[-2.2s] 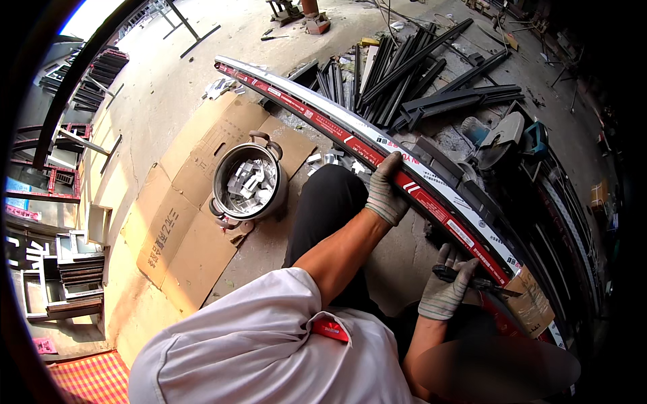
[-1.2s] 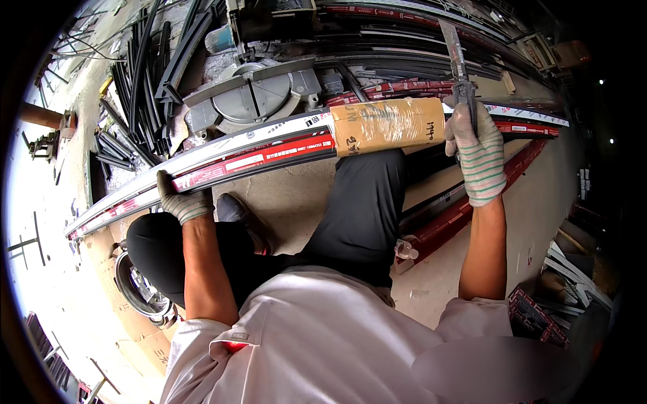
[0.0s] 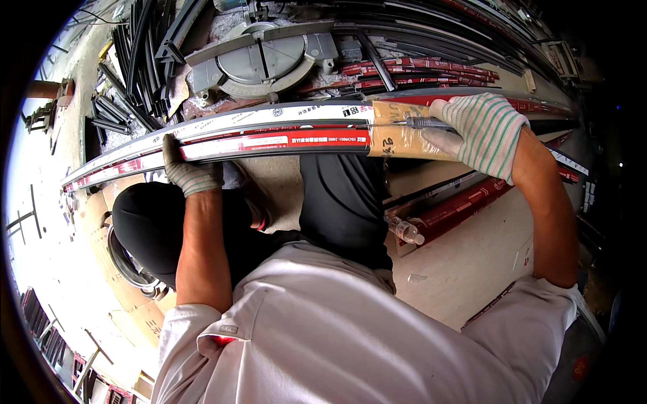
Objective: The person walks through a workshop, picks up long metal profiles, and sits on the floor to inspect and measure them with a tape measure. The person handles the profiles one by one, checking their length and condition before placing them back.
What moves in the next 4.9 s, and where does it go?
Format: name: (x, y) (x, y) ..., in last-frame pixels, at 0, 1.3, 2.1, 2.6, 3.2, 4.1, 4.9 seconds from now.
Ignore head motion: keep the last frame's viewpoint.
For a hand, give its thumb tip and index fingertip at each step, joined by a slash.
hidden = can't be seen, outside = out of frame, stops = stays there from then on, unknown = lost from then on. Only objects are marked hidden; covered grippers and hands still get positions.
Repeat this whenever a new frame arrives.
black metal profile with white film: (329, 112) (332, 112) (328, 111) (327, 110) (328, 110) (324, 109) (341, 104)
pair of black profiles with red film: (329, 136) (329, 135) (323, 134) (322, 133) (322, 133) (321, 132) (339, 126)
single metal profile with red film: (329, 148) (328, 147) (322, 146) (323, 145) (322, 145) (321, 143) (338, 139)
utility knife: (417, 122) (439, 126) (475, 134) (502, 142) (556, 155) (469, 156) (474, 206)
taped cardboard wrapper: (412, 131) (419, 132) (408, 132) (407, 131) (403, 130) (409, 129) (459, 185)
right hand: (433, 131)/(443, 114) (458, 131)/(463, 115) (492, 145)/(491, 122) (512, 152)/(516, 133) (557, 166)/(562, 155) (461, 165)/(468, 154) (467, 211)/(469, 207)

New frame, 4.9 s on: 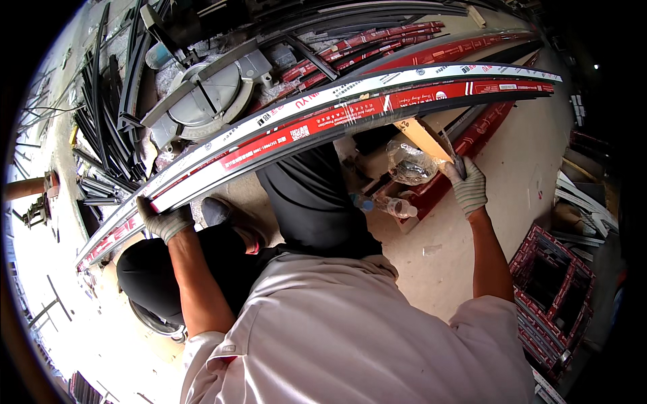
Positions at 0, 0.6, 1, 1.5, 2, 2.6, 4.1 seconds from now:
black metal profile with white film: (283, 111) (286, 110) (281, 101) (252, 116) (275, 130) (278, 138) (297, 131)
pair of black profiles with red film: (289, 131) (291, 129) (287, 121) (261, 131) (280, 142) (283, 152) (300, 144)
single metal profile with red film: (293, 144) (295, 143) (291, 134) (265, 143) (282, 151) (284, 159) (302, 151)
utility knife: (453, 157) (411, 152) (416, 154) (484, 165) (327, 73) (385, 110) (418, 131)
taped cardboard wrapper: (423, 139) (327, 124) stops
left hand: (139, 198)/(148, 181) (138, 200)/(147, 182) (139, 199)/(151, 173) (146, 188)/(155, 167) (195, 169)/(200, 164) (181, 173)/(190, 165) (187, 170)/(199, 158)
right hand: (447, 164)/(449, 160) (396, 156)/(395, 157) (402, 154)/(394, 155) (459, 158)/(447, 151) (312, 93)/(316, 99) (384, 115)/(388, 110) (413, 141)/(415, 142)

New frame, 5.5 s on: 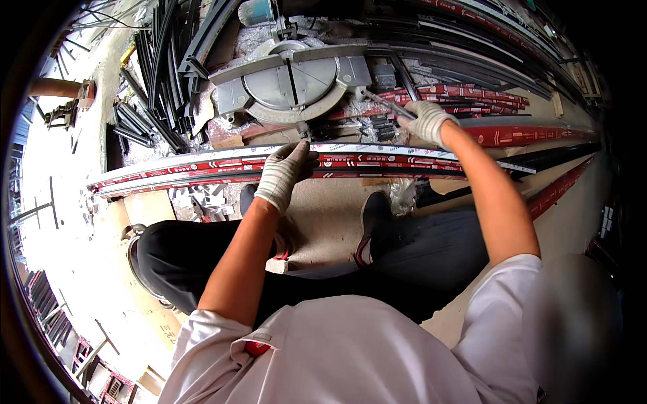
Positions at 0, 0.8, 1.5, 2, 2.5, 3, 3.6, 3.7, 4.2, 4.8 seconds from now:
black metal profile with white film: (323, 148) (281, 125) (281, 125) (287, 136) (233, 161) (227, 155) (180, 167) (174, 165) (139, 200) (322, 133)
pair of black profiles with red film: (323, 162) (315, 180) stops
single metal profile with red film: (323, 174) (314, 190) stops
utility knife: (394, 107) (353, 115) (353, 119) hidden hidden hidden hidden hidden hidden hidden
left hand: (304, 144)/(308, 145) (278, 151)/(270, 127) (275, 161)/(270, 137) (282, 160)/(271, 144) (285, 165)/(275, 146) (285, 164)/(273, 153) (278, 152)/(264, 130) (275, 151)/(261, 127) (245, 160)/(245, 141) (217, 156)/(211, 142)
right hand: (400, 121)/(406, 118) (350, 117)/(351, 123) (343, 120)/(350, 123) (318, 168)/(324, 145) (336, 165)/(327, 143) (343, 156)/(328, 138) (324, 153)/(319, 136) (321, 148)/(319, 131) (352, 148)/(359, 128) (420, 126)/(417, 99)

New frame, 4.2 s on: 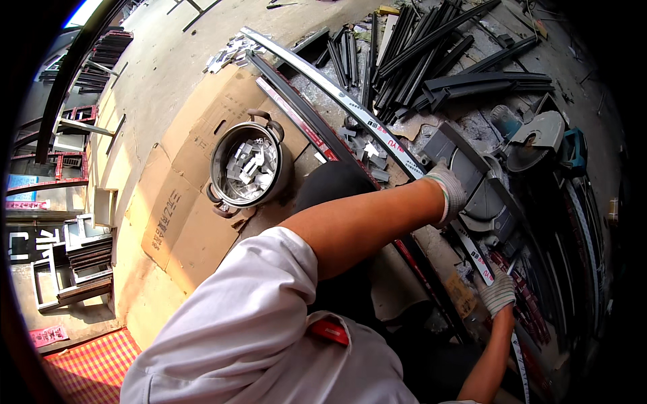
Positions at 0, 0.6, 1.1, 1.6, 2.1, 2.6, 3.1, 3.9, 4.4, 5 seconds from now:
black metal profile with white film: (423, 176) (554, 309) (575, 314) (555, 267) (568, 281) (571, 313) (578, 326) (578, 329) (576, 303) (615, 223)
left hand: (437, 216)/(446, 203) (432, 192)/(435, 178) (376, 158)/(376, 144) (443, 186)/(445, 172) (373, 148)/(374, 133) (472, 225)/(476, 205) (467, 242)/(488, 218) (481, 265)/(497, 243) (443, 228)/(445, 210) (449, 249)/(450, 225)
right hand: (477, 275)/(487, 266) (511, 300)/(524, 285) (559, 291)/(571, 283) (541, 215)/(532, 214) (562, 242)/(558, 241) (546, 249)/(541, 248) (546, 257)/(545, 257) (517, 260)/(507, 249) (530, 263)/(524, 250) (620, 192)/(614, 184)

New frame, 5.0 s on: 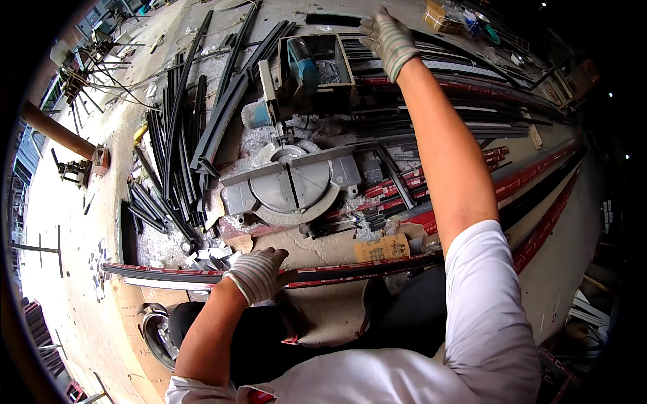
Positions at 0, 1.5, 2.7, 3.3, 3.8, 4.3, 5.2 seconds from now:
pair of black profiles with red film: (323, 272) (293, 275) (244, 267) (248, 277) (337, 279) (340, 278) (342, 276)
single metal profile with red film: (323, 281) (295, 285) (241, 277) (243, 288) (339, 288) (345, 290) (348, 296)
left hand: (294, 274)/(282, 255) (267, 255)/(257, 240) (278, 262)/(270, 254) (284, 264)/(279, 256) (275, 266)/(269, 244) (276, 267)/(274, 247) (276, 267)/(274, 248)
right hand: (383, 12)/(375, 17) (330, 275)/(335, 259) (323, 275)/(322, 255) (323, 291)/(315, 271) (310, 289)/(307, 278) (302, 290)/(304, 286) (301, 298)/(304, 293)

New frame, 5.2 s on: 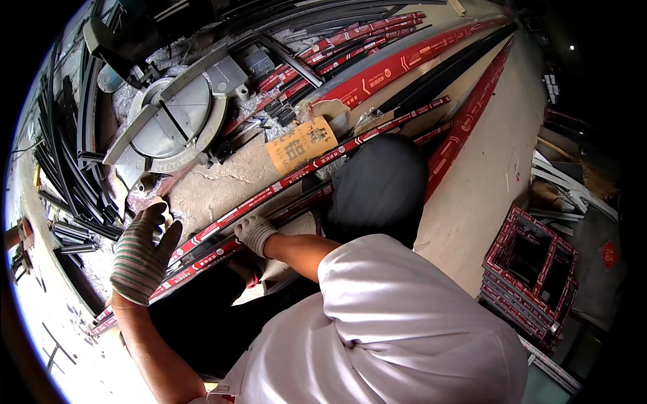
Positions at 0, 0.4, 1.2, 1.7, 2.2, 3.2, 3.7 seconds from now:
pair of black profiles with red film: (273, 191) (262, 200) (208, 170) (206, 166) (195, 158) (202, 176) (197, 154)
single metal profile with red film: (288, 210) (240, 207) stops
left hand: (174, 228)/(164, 207) (176, 228)/(163, 208) (187, 233)/(165, 202) (181, 232)/(161, 192) (161, 219)/(159, 209) (167, 222)/(165, 211) (160, 217)/(152, 201)
right hand: (241, 235)/(242, 228) (252, 239)/(242, 225) (291, 143)/(280, 121) (323, 136)/(300, 109) (349, 109)/(331, 94) (276, 151)/(262, 131) (337, 98)/(296, 85)

